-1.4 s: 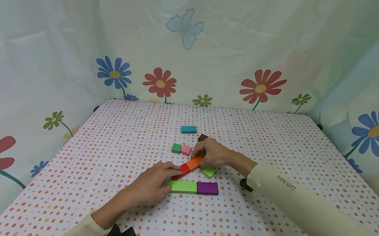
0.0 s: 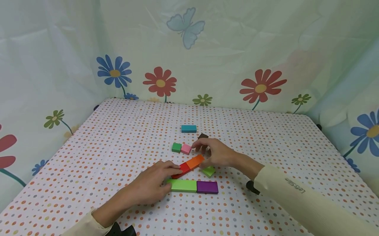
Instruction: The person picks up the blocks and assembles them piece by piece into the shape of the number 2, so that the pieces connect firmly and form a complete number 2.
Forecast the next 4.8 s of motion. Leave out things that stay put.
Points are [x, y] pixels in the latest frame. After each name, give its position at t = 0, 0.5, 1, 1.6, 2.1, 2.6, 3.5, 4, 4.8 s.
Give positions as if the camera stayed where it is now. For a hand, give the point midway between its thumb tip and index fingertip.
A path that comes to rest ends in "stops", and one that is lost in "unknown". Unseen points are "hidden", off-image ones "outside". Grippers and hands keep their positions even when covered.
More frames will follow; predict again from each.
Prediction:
small lime green square block: [208, 171] [208, 171] [208, 171] [208, 170] [209, 171] [209, 170] [209, 160] [209, 155] [208, 151]
right hand: [203, 158] [212, 161] [217, 168] [216, 172] [215, 172] [216, 171] [217, 161] [216, 157] [215, 153]

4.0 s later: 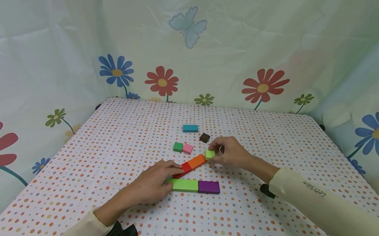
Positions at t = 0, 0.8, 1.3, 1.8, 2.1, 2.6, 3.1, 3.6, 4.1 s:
right hand: [218, 156] [217, 152] [215, 153] [216, 155] [216, 154] [215, 153] [215, 154] [215, 145] [216, 137]

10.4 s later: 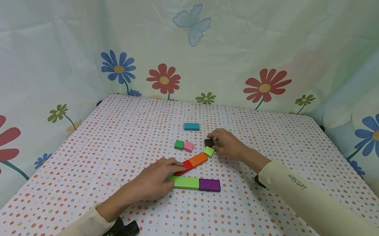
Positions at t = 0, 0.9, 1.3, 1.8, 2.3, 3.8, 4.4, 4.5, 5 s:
pink square block: [189, 146] [189, 146] [189, 146] [189, 146] [188, 145] [194, 138] [199, 133] [200, 133] [203, 131]
right hand: [218, 142] [212, 136] [205, 138] [198, 144] [197, 148] [202, 140] [207, 134] [208, 134] [210, 133]

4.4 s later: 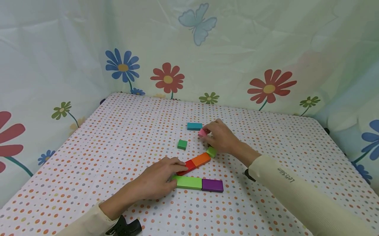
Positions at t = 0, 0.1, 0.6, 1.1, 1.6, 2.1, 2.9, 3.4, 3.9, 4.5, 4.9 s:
right hand: [210, 135] [211, 134] [213, 133] [215, 133] [216, 134] [216, 134] [218, 134] [218, 134] [219, 134] [214, 130] [212, 126]

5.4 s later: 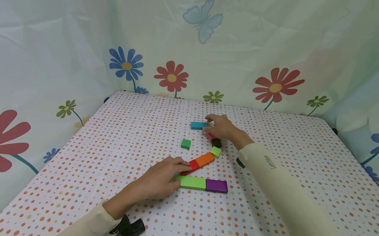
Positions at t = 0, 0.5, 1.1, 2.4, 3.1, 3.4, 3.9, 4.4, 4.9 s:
right hand: [213, 124] [211, 126] [210, 127] [211, 129] [211, 131] [212, 131] [212, 132] [212, 131] [213, 124]

